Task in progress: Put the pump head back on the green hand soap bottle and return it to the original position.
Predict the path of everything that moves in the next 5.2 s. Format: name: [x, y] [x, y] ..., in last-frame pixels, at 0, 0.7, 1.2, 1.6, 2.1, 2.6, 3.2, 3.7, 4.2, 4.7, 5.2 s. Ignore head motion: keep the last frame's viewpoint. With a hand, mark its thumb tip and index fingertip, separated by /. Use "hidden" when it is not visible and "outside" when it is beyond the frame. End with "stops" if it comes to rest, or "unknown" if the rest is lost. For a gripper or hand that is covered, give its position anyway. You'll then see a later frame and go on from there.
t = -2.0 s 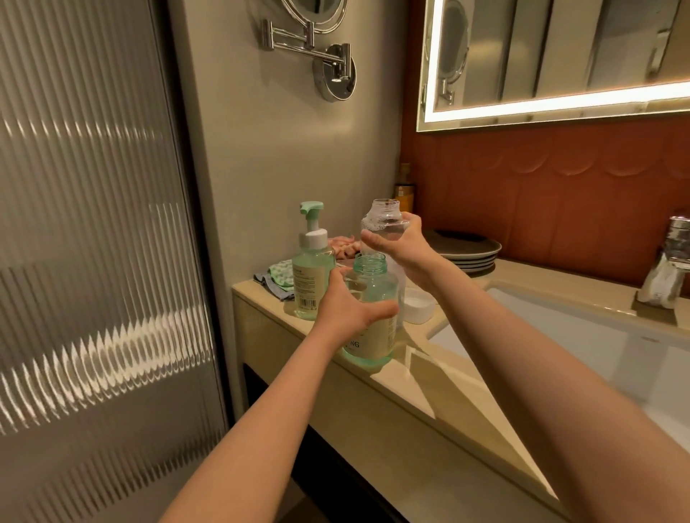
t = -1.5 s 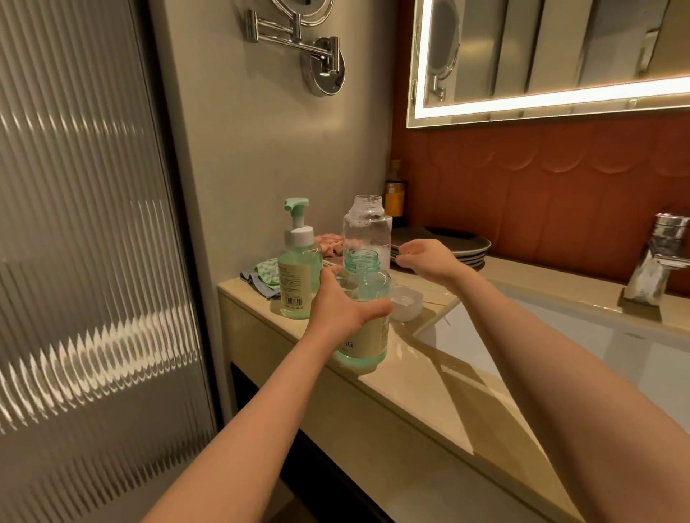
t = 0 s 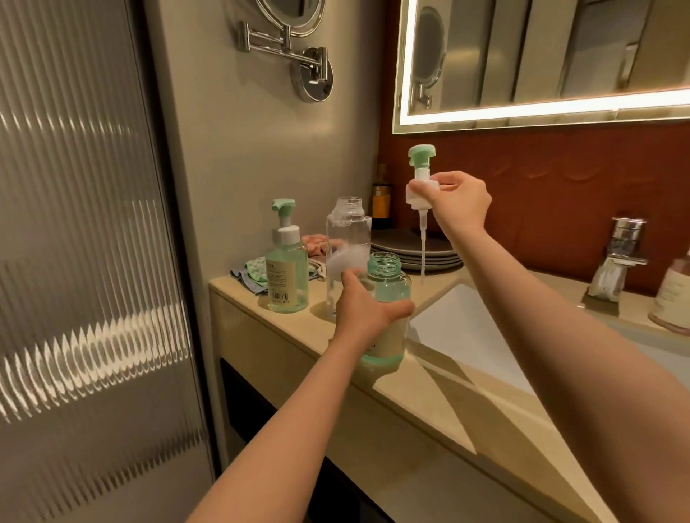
green hand soap bottle: [384, 317] [398, 316] [400, 317] [400, 320] stops
green and white pump head: [422, 181] [413, 163] [404, 226] [406, 246] [404, 247] [403, 248] stops
left hand: [414, 300]/[366, 268] [426, 297]/[372, 266] [425, 296]/[371, 266] [422, 295]/[374, 267] [423, 295]/[375, 267] [421, 294]/[376, 268] [420, 294]/[377, 271] [421, 294]/[377, 271] [420, 295]/[376, 268] [420, 294]/[378, 268] [403, 287]/[379, 272]
right hand: [414, 175]/[430, 174] [399, 162]/[418, 159] [390, 232]/[406, 225] [380, 252]/[408, 247] [393, 251]/[408, 227] [378, 250]/[401, 236] [376, 258]/[394, 238] [376, 246]/[396, 226] [372, 258]/[400, 230] [380, 263]/[389, 243] [373, 252]/[392, 247]

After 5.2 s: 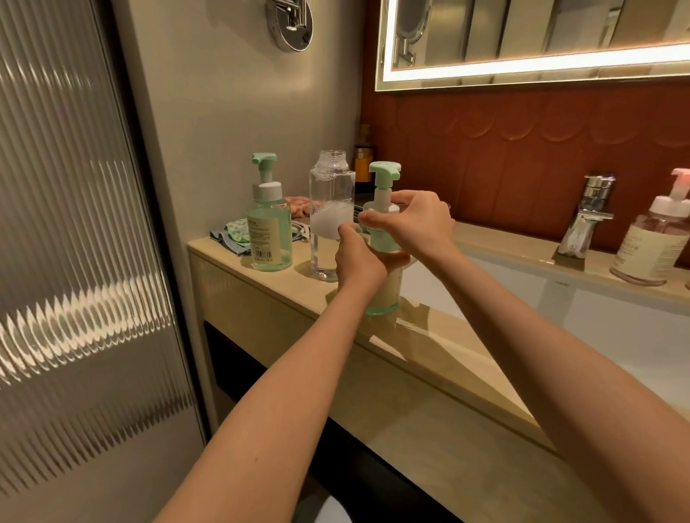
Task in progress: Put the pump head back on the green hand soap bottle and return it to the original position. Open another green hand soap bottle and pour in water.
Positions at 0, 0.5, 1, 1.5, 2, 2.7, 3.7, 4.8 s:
green hand soap bottle: [382, 271] [386, 271] [438, 234] [487, 228] [522, 223] [528, 225] stops
green and white pump head: [383, 195] [392, 195] [446, 160] [495, 169] [534, 172] [543, 177] stops
left hand: [385, 240]/[361, 227] [416, 246]/[371, 224] [474, 206]/[428, 191] [507, 194]/[454, 202] [508, 205]/[515, 217] [508, 204]/[516, 219] [393, 190]/[407, 195] [294, 219]/[240, 199]
right hand: [356, 204]/[374, 200] [373, 196]/[388, 188] [434, 258]/[438, 227] [471, 231]/[494, 223] [501, 226]/[527, 222] [509, 228]/[560, 220] [404, 227]/[414, 210] [301, 257]/[299, 262]

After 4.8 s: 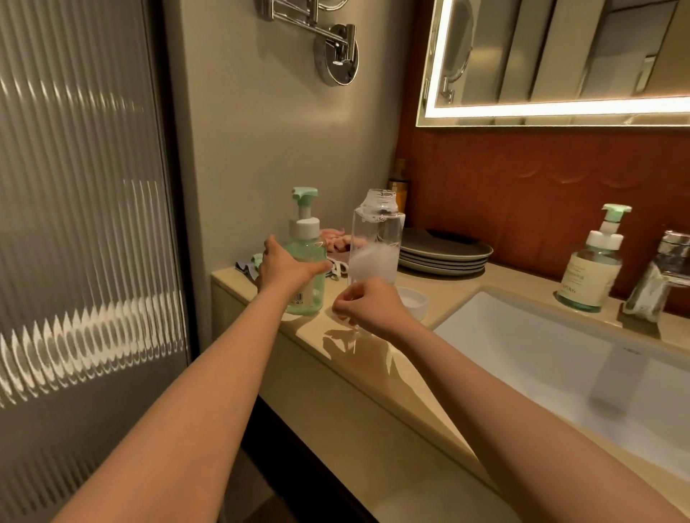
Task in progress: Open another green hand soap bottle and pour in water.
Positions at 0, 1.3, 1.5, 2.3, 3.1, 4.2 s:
green hand soap bottle: [305, 277] [445, 336] [444, 335] [440, 334] [434, 332] [432, 331]
green and white pump head: [305, 213] [463, 243] [465, 247] [454, 248] [449, 246] [447, 245]
left hand: [330, 260]/[273, 234] [478, 324]/[433, 279] [477, 328]/[439, 282] [473, 325]/[438, 283] [467, 325]/[427, 282] [464, 326]/[427, 284]
right hand: [336, 304]/[334, 309] [413, 253]/[460, 258] [429, 260]/[447, 258] [429, 262]/[476, 228] [435, 266]/[471, 232] [418, 266]/[461, 239]

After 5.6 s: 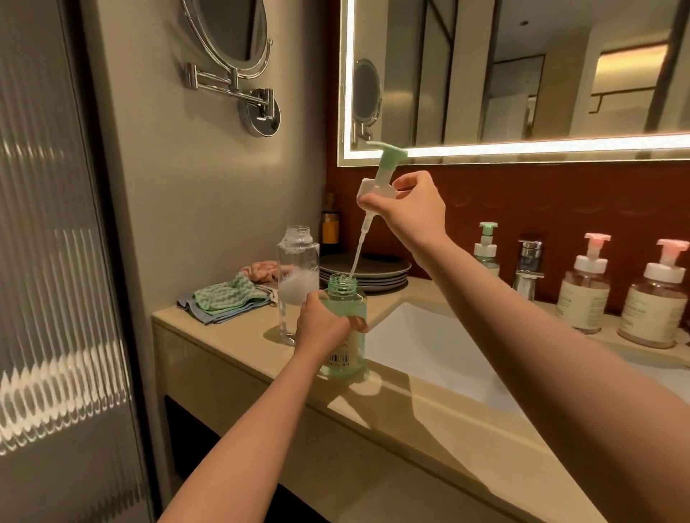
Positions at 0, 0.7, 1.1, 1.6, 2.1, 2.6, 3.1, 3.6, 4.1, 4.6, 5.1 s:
green hand soap bottle: [342, 331] [323, 330] [324, 326] [326, 324] [325, 324] [306, 331] [305, 335] [332, 330] [341, 325] stops
green and white pump head: [383, 179] [369, 250] [351, 280] hidden hidden hidden [339, 304] hidden hidden hidden hidden
clear plastic water bottle: [298, 283] [298, 283] [298, 283] [298, 283] [298, 283] [291, 267] [326, 264] [367, 276] [394, 278] [400, 277] [402, 272]
left hand: [365, 321]/[327, 293] [349, 321]/[309, 291] [347, 316]/[306, 287] [348, 316]/[309, 287] [348, 317]/[309, 288] [327, 322]/[288, 293] [326, 323]/[285, 294] [351, 320]/[313, 292] [359, 316]/[319, 289] stops
right hand: [359, 194]/[393, 178] [360, 267]/[376, 247] [352, 300]/[365, 280] [355, 305]/[354, 306] [349, 273]/[339, 247] [282, 270]/[305, 255] [317, 242]/[336, 228] [351, 282]/[359, 246] [378, 292]/[369, 246] [381, 280]/[368, 240] [375, 274]/[364, 233]

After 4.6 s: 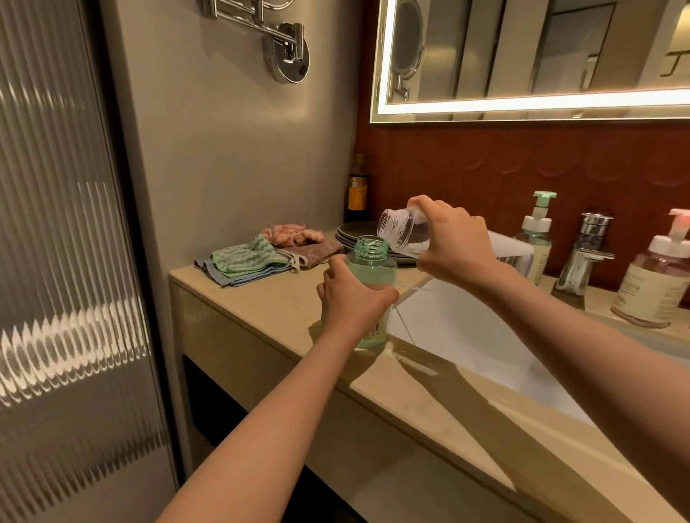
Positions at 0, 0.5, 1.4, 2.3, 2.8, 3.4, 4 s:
clear plastic water bottle: [457, 245] [462, 237] [464, 233] stops

